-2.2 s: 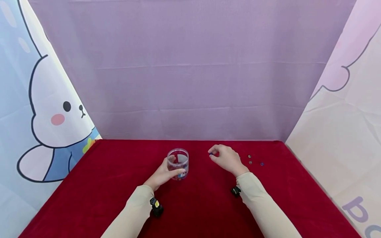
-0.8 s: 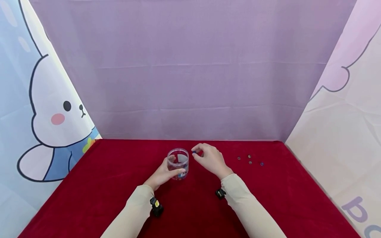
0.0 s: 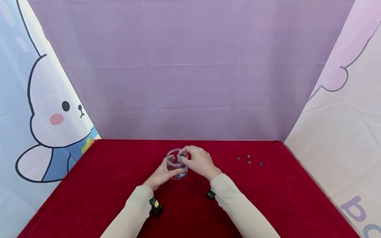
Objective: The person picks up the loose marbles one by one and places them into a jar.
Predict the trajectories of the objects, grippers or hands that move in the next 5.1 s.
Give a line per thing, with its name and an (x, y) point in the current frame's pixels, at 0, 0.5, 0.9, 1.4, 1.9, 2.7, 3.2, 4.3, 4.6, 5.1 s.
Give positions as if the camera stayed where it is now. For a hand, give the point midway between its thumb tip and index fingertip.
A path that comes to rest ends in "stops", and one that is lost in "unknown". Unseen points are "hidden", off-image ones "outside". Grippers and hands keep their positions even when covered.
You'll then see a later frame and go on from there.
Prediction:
right hand: (179, 157) (175, 157) (173, 157) (176, 157) (180, 157) (198, 155) (209, 156) (240, 159) (245, 158) (248, 159)

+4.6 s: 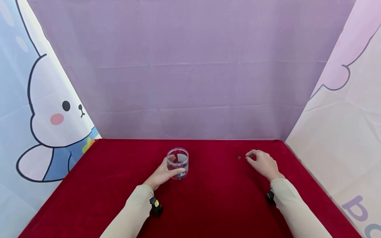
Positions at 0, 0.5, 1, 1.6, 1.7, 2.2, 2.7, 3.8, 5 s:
greenish glass marble: (250, 162) (250, 162) (250, 162) (250, 161) (249, 162) (249, 162) (250, 162) (248, 159) (240, 158)

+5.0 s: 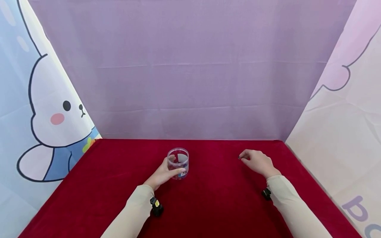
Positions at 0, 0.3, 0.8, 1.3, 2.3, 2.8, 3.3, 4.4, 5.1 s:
greenish glass marble: (240, 158) (237, 157) (230, 156) (224, 154) (211, 152) (202, 152) (194, 151) (183, 154) hidden
right hand: (240, 159) (236, 158) (230, 157) (223, 156) (210, 155) (201, 154) (192, 153) (182, 156) (185, 154)

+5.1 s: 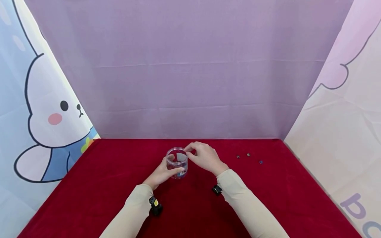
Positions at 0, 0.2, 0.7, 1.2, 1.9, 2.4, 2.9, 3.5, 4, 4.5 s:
right hand: (184, 153) (188, 153) (198, 154) (209, 157) (227, 157) (243, 157) (255, 157) (259, 160) (259, 163) (258, 165)

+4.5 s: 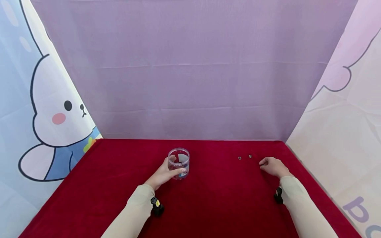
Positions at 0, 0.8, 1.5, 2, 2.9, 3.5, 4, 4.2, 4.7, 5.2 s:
blue glass marble: (261, 165) (259, 163) (256, 162) (252, 160) (237, 155) (226, 155) (217, 154) (213, 154) (202, 154) (192, 155)
right hand: (260, 166) (259, 165) (256, 163) (251, 161) (236, 156) (225, 156) (215, 156) (211, 156) (201, 156) (191, 156)

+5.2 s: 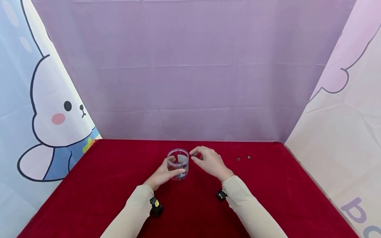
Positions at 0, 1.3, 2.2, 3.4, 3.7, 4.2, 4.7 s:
right hand: (190, 157) (184, 155) (204, 156) (227, 158) (231, 159) (235, 159) (237, 159)

